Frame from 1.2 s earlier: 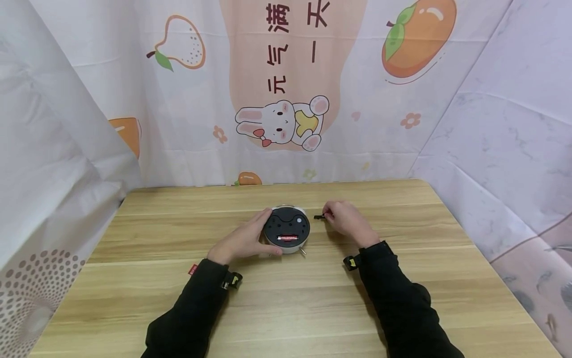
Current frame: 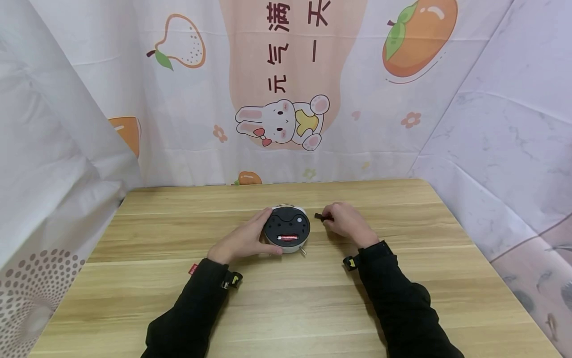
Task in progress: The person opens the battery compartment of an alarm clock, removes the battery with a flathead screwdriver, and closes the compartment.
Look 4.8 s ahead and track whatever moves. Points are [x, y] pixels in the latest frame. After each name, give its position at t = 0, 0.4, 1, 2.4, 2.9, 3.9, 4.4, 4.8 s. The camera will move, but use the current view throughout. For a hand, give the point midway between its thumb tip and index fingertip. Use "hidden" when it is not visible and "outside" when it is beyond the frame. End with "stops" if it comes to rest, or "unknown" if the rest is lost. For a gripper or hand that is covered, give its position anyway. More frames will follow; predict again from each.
yellow and black screwdriver: hidden hidden hidden [358, 231] [358, 231] [352, 228] [348, 213] [346, 205]
right hand: [330, 221] [330, 221] [329, 221] [341, 213] [351, 217] [349, 224] [349, 211] [344, 205]

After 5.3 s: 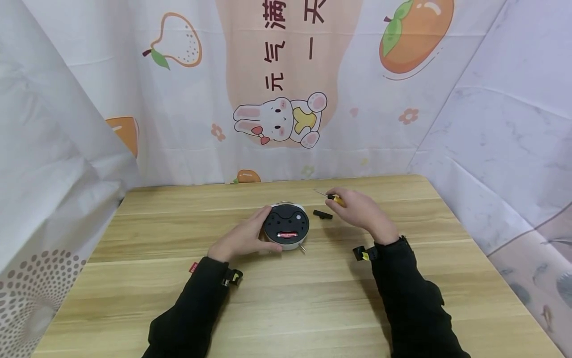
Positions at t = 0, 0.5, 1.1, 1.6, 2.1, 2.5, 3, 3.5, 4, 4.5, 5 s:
yellow and black screwdriver: [338, 200] [328, 208] [326, 217] [320, 224] [316, 226] [312, 227] [308, 229] [303, 231] [310, 233] stops
right hand: [331, 199] [324, 209] [320, 225] [318, 232] [317, 234] [312, 224] [309, 228] [317, 226] [324, 229] [324, 232] [322, 235]

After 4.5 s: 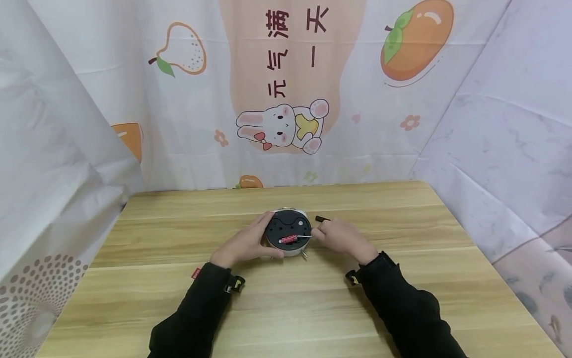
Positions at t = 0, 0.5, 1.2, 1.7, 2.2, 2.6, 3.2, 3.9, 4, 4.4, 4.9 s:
yellow and black screwdriver: [312, 236] [311, 241] [322, 236] [346, 218] [351, 221] [354, 226] stops
right hand: [325, 237] [324, 240] [336, 235] [347, 215] [357, 222] [358, 223] [357, 223] [356, 223] [356, 223] [354, 222] [355, 218]

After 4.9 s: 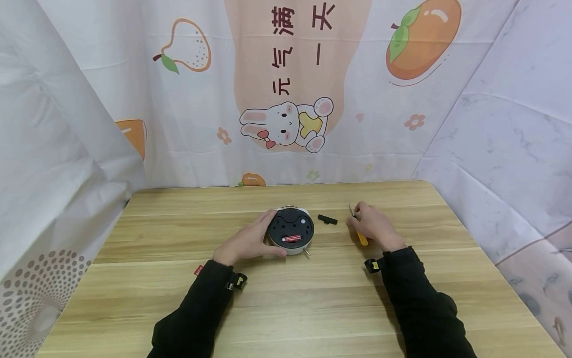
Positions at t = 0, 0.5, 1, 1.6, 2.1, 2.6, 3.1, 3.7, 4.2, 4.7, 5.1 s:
right hand: [358, 217] [338, 210] [320, 219] [312, 220] stops

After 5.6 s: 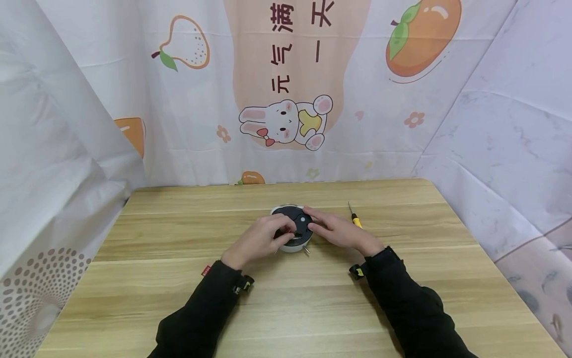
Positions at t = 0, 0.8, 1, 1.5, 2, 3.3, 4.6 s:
red battery: [285, 232] [261, 217] [255, 216] [251, 218] [246, 221] [245, 225] hidden
left hand: [299, 236] [275, 219] [269, 219] [263, 223] [257, 224] [257, 227] [289, 226]

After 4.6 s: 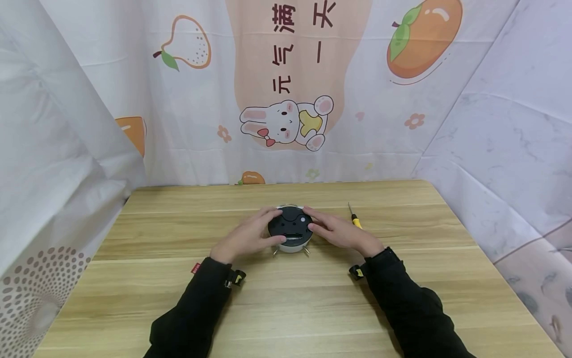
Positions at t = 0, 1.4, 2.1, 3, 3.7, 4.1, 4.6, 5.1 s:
black plastic battery cover: hidden hidden [326, 213] [327, 220] stops

